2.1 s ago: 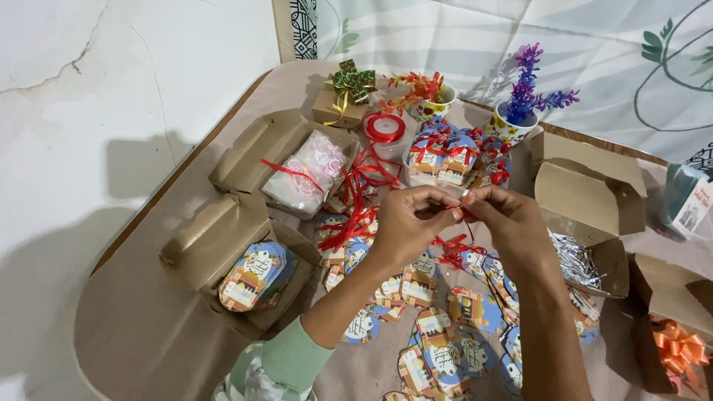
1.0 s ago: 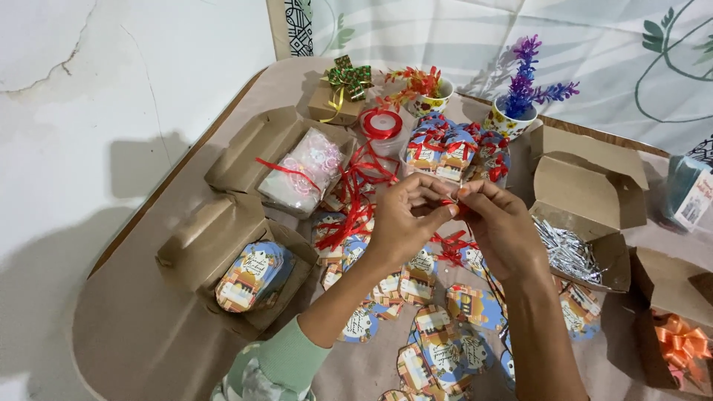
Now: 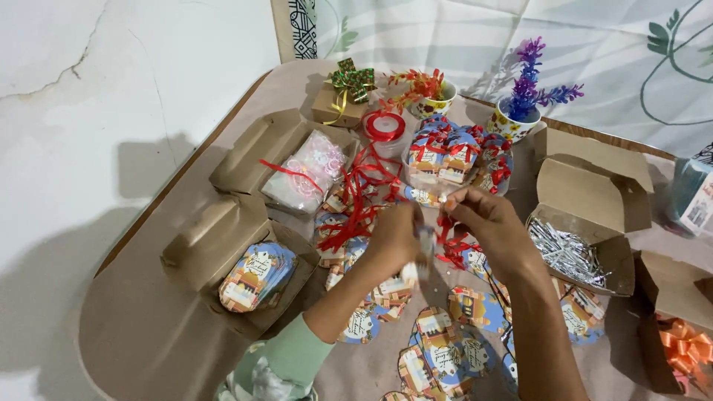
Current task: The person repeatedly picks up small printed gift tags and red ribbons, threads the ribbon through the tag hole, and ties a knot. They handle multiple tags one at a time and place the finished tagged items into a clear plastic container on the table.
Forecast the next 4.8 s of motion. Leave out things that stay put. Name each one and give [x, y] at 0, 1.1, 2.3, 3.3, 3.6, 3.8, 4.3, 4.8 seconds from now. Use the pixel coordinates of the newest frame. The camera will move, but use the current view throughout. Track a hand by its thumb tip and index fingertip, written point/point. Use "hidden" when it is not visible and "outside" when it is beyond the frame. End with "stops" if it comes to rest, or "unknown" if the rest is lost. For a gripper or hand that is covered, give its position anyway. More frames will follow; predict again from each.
small red ribbon bow: [447, 217] [448, 215] [442, 203] [458, 199] [457, 197] [460, 201] stops
printed gift tag: [419, 251] [438, 210] [437, 213] [442, 225] stops
left hand: [425, 264]/[421, 229] [435, 204]/[438, 191] [432, 199]/[437, 187] [441, 203]/[446, 188] [437, 205]/[444, 188] [438, 208]/[442, 192] [438, 208]/[446, 197] [439, 206]/[446, 195]
right hand: [448, 204]/[441, 211] [447, 199]/[438, 203] [449, 206]/[449, 194] [444, 208]/[447, 187] [444, 208]/[444, 188] stops

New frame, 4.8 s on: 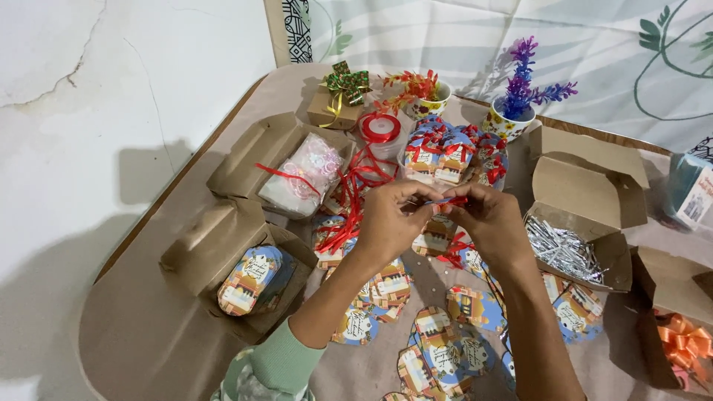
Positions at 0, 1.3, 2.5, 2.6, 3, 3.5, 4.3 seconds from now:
small red ribbon bow: [457, 202] [449, 194] [445, 196] [445, 196] [446, 198] [444, 202] [431, 202]
left hand: [435, 206]/[442, 195] [429, 200]/[434, 187] [429, 192]/[432, 186] [428, 192]/[432, 186] [430, 193]/[432, 188] [431, 200]/[435, 187] [418, 198]/[421, 186]
right hand: [442, 210]/[439, 192] [441, 198]/[440, 189] [438, 201]/[433, 194] [433, 206]/[430, 197] [442, 202]/[437, 201] [436, 206]/[434, 206] [422, 216]/[419, 220]

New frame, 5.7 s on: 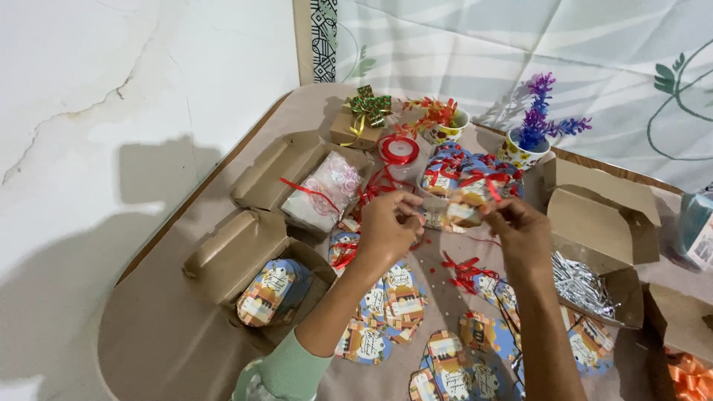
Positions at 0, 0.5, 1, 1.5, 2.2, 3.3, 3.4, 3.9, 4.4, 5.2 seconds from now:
small red ribbon bow: [488, 187] [469, 160] [453, 179] [456, 180] [474, 176] stops
printed gift tag: [470, 204] [458, 177] [449, 187] [456, 188] [469, 187] stops
left hand: [416, 221]/[422, 207] [416, 214]/[420, 206] [415, 213]/[418, 206] [412, 227]/[416, 220] [396, 281]/[399, 279] [436, 268]/[429, 273] [438, 268]/[433, 271] [447, 272]/[439, 280] [443, 268]/[438, 273] [443, 274]/[432, 277]
right hand: [484, 212]/[488, 212] [473, 182]/[474, 172] [453, 197]/[452, 189] [466, 197]/[460, 194] [560, 267]/[568, 262] [569, 272]/[566, 274] [576, 271]/[563, 272] [572, 251]/[579, 241] [599, 245]/[590, 249] [571, 296]/[572, 286]

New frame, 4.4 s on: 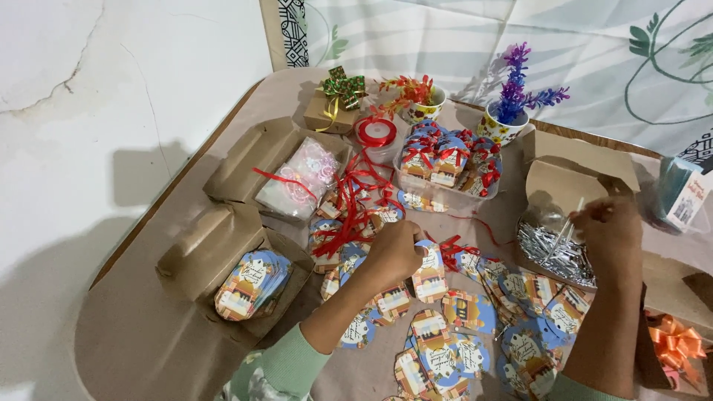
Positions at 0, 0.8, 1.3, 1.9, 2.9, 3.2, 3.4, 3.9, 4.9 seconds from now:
silver twist tie: [574, 217] hidden hidden [576, 222] [587, 232] [588, 228] [583, 217] hidden hidden
left hand: [425, 249]/[421, 255] [426, 255]/[414, 259] [425, 255]/[411, 260] [425, 255]/[415, 259] [425, 257]/[412, 260] [424, 256]/[405, 257] [422, 256]/[404, 255] [423, 258]/[407, 260] [414, 256]/[412, 254]
right hand: [579, 215]/[570, 219] [554, 268]/[555, 258] [572, 247]/[564, 249] [578, 243]/[570, 243] [572, 243]/[578, 242] [596, 238]/[579, 231] [588, 227]/[584, 223] [587, 225]/[582, 219] [512, 229]/[511, 230]

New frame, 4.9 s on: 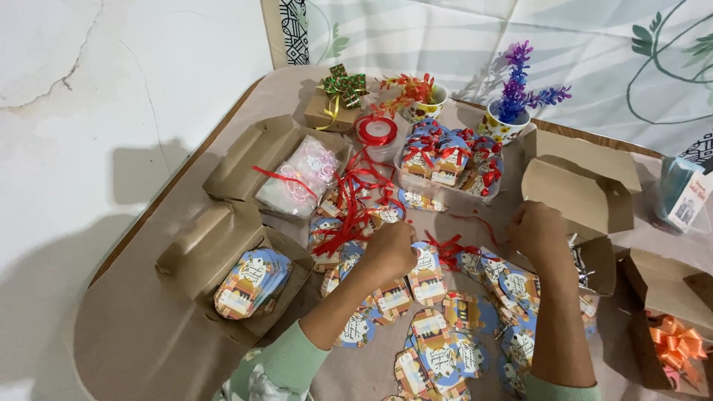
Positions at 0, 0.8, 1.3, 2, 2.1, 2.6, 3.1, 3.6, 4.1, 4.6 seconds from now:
printed gift tag: [421, 202] [421, 202] [421, 202] [421, 202] [421, 202] [421, 202] [421, 202] [424, 200] [419, 204] [408, 209]
cardboard box of silver twist ties: [572, 223] [555, 223] stops
left hand: [413, 255]/[412, 253] [411, 261]/[405, 256] [415, 258]/[410, 258] [412, 255]/[406, 254] [413, 250]/[409, 251] [413, 252]/[411, 250] [409, 246]/[409, 243] [422, 233]/[422, 211] [419, 230]/[413, 215] [403, 222]/[397, 208]
right hand: [512, 228]/[511, 229] [458, 235]/[461, 239] [470, 234]/[474, 233] [464, 231]/[462, 231] [462, 222]/[458, 226] [479, 230]/[470, 229] [463, 225]/[458, 216] [469, 224]/[467, 220] [471, 223]/[466, 219] [472, 213]/[472, 213]

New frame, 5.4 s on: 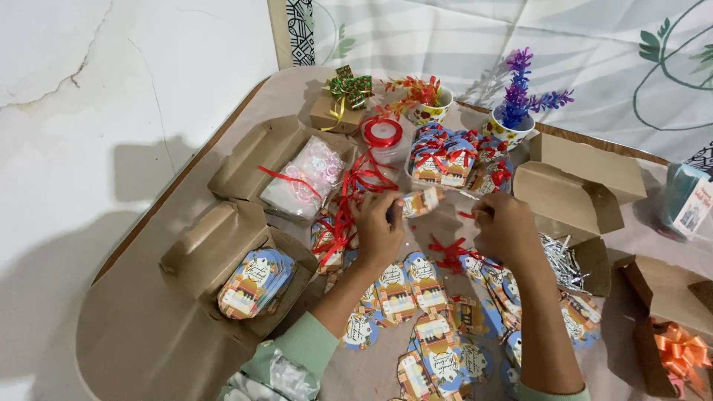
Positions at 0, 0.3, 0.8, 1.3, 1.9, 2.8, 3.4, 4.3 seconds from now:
printed gift tag: [418, 203] [422, 232] [424, 235] [425, 237] [425, 237] [430, 228] [411, 236] [409, 253]
silver twist tie: [469, 196] [490, 187] [535, 173] [563, 169] [563, 169] [460, 219] [455, 213] [440, 201]
thin red ribbon strand: [467, 215] [467, 215] [467, 215] [481, 218] [438, 203] hidden hidden hidden
small red ribbon bow: hidden hidden [451, 248] [451, 248] [451, 248] [451, 248] [451, 248] [448, 205]
left hand: [400, 202]/[404, 197] [406, 213]/[411, 216] [437, 216]/[432, 235] [479, 226]/[472, 226] [424, 203]/[421, 202] [406, 219]/[407, 217] [405, 210]/[411, 210] [440, 211]/[432, 199]
right hand: [478, 217]/[473, 214] [505, 207]/[489, 198] [537, 196]/[524, 187] [562, 196]/[551, 187] [576, 198]/[553, 185] [475, 225]/[463, 219] [472, 228]/[465, 227] [457, 218]/[454, 216]

